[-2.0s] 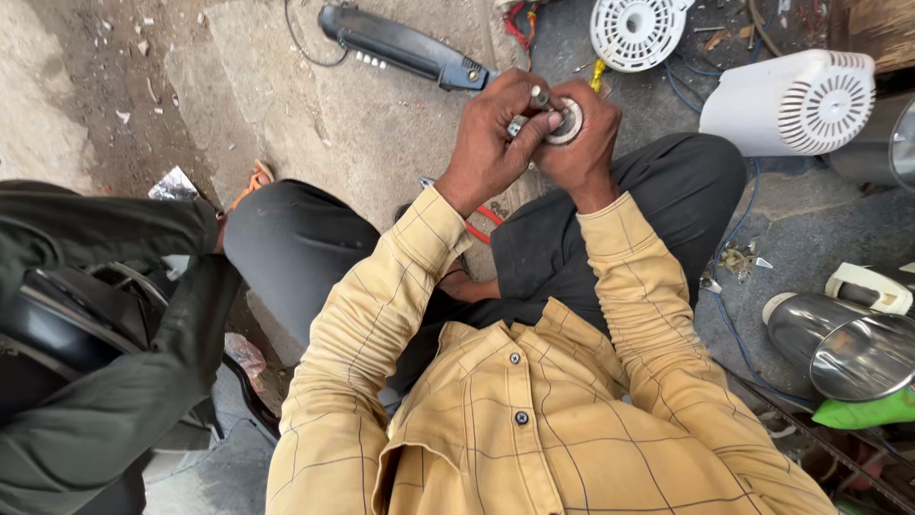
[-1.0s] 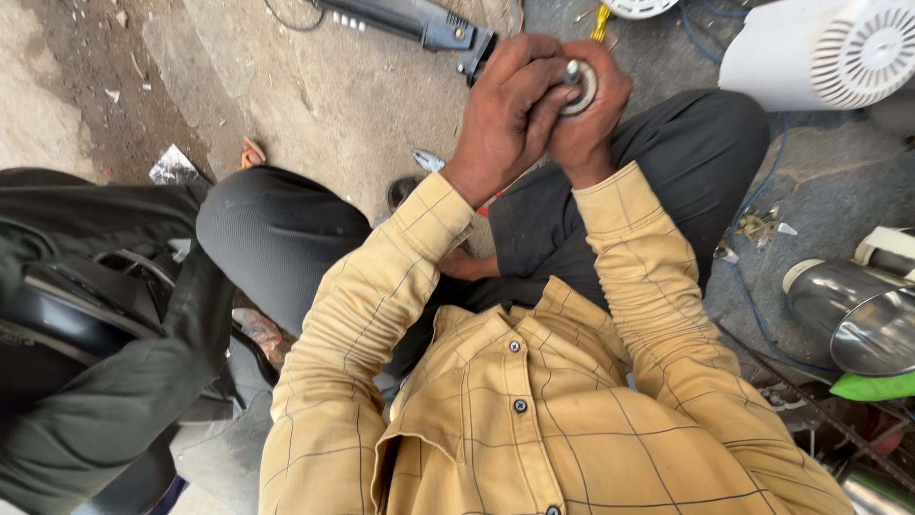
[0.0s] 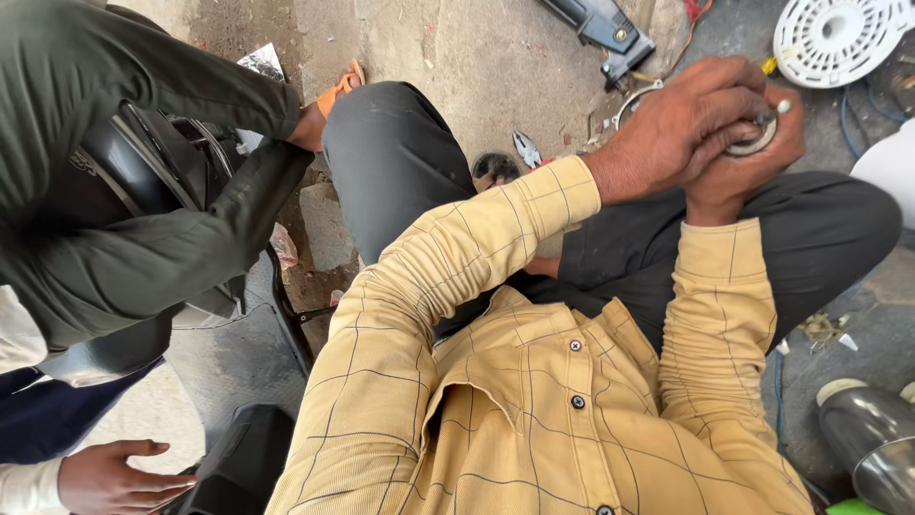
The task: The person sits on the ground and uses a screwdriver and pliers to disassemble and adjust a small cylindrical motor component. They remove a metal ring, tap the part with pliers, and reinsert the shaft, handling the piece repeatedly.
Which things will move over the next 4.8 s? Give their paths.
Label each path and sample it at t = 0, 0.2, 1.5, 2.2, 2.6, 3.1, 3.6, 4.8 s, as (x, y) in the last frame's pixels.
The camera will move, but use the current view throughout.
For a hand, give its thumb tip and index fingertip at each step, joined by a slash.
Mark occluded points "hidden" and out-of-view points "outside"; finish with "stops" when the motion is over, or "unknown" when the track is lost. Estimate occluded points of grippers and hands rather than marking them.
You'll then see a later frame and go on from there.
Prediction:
cylindrical motor rotor: (752, 132) (752, 129) (754, 138) (753, 140) (755, 141) (756, 142) (758, 146) (760, 151)
thin metal punch: (778, 110) (777, 110) (762, 122) (761, 123) (755, 122) (750, 127) (772, 128) (767, 133)
left hand: (749, 134)/(759, 103) (750, 135)/(760, 107) (747, 139)/(757, 117) (754, 138)/(760, 119) (747, 143)/(754, 120) (740, 149)/(747, 129) (584, 152)/(608, 195) (634, 148)/(674, 234)
right hand: (716, 98)/(747, 88) (722, 104)/(746, 98) (727, 115)/(751, 93) (723, 118)/(741, 108) (722, 111)/(743, 109) (718, 113)/(739, 112) (727, 116)/(744, 116) (734, 116)/(743, 112)

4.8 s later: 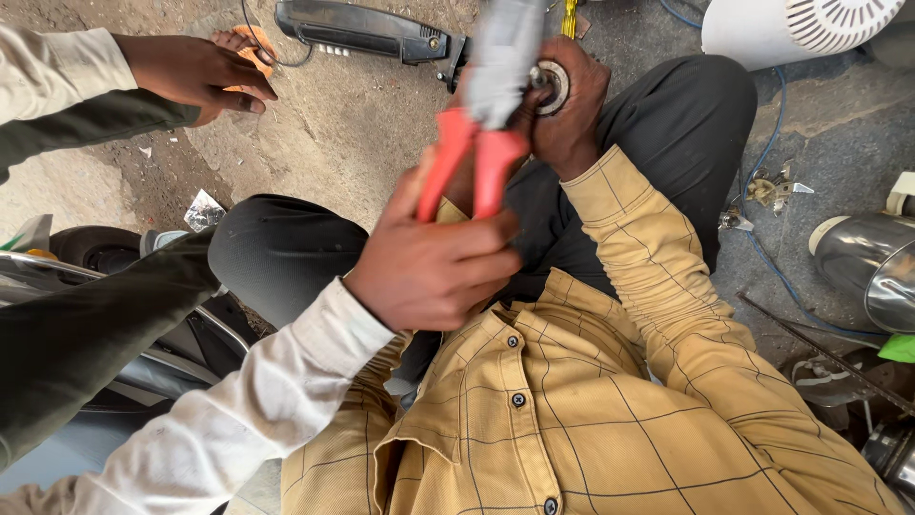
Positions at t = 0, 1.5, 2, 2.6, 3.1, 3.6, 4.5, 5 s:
cylindrical motor rotor: (550, 89) hidden hidden (529, 42) (494, 25) (454, 33) hidden hidden
metal shaft with disc: hidden (477, 182) (455, 170) (407, 143) (399, 132) (369, 94) (428, 98) (457, 85)
thin metal punch: (536, 76) hidden hidden hidden hidden (425, 176) stops
left hand: (429, 153)/(495, 214) (426, 158)/(421, 154) (473, 164)/(462, 159) (410, 142)/(403, 146) (387, 119)/(393, 116) (343, 76)/(356, 93) (421, 134)/(405, 105) (419, 115)/(407, 91)

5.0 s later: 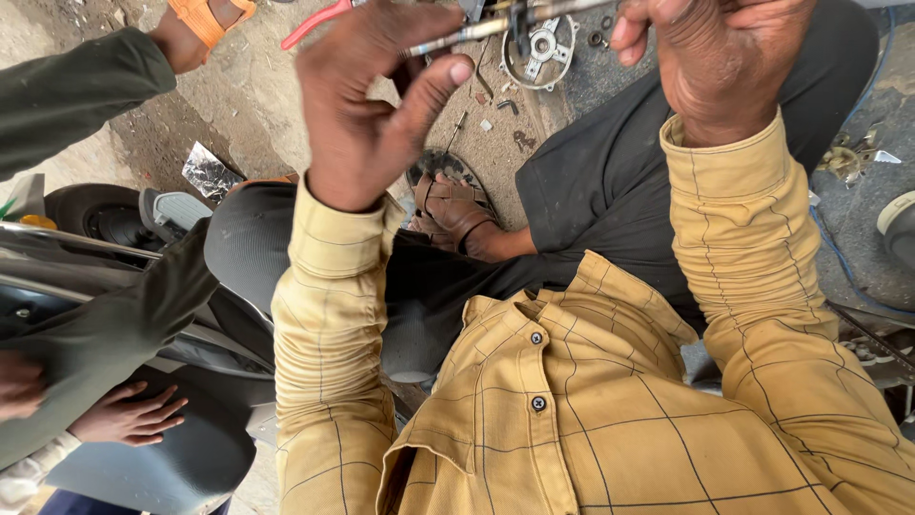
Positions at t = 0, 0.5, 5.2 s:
metal shaft with disc: (515, 20) (573, 30) hidden
left hand: (465, 60)/(450, 29) (523, 69)/(539, 63) unknown
right hand: (677, 10)/(656, 20) (572, 100)/outside unknown

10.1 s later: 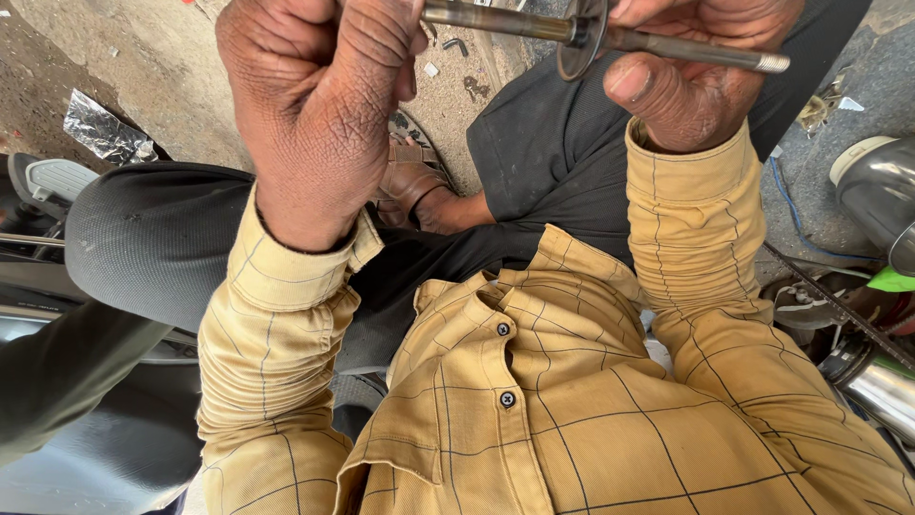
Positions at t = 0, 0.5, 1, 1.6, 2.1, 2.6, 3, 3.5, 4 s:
metal shaft with disc: (589, 34) (591, 24) (630, 18) (633, 9) (623, 12) outside outside outside hidden
left hand: outside/(417, 44) outside/(419, 32) outside/(443, 39) (450, 45)/(433, 29) (435, 44)/(414, 43) outside/(397, 4) outside (467, 9)/outside outside
right hand: (617, 86)/(631, 16) (602, 70)/(626, 12) (636, 56)/(659, 14) (655, 51)/(662, 20) (631, 54)/(643, 32) unknown

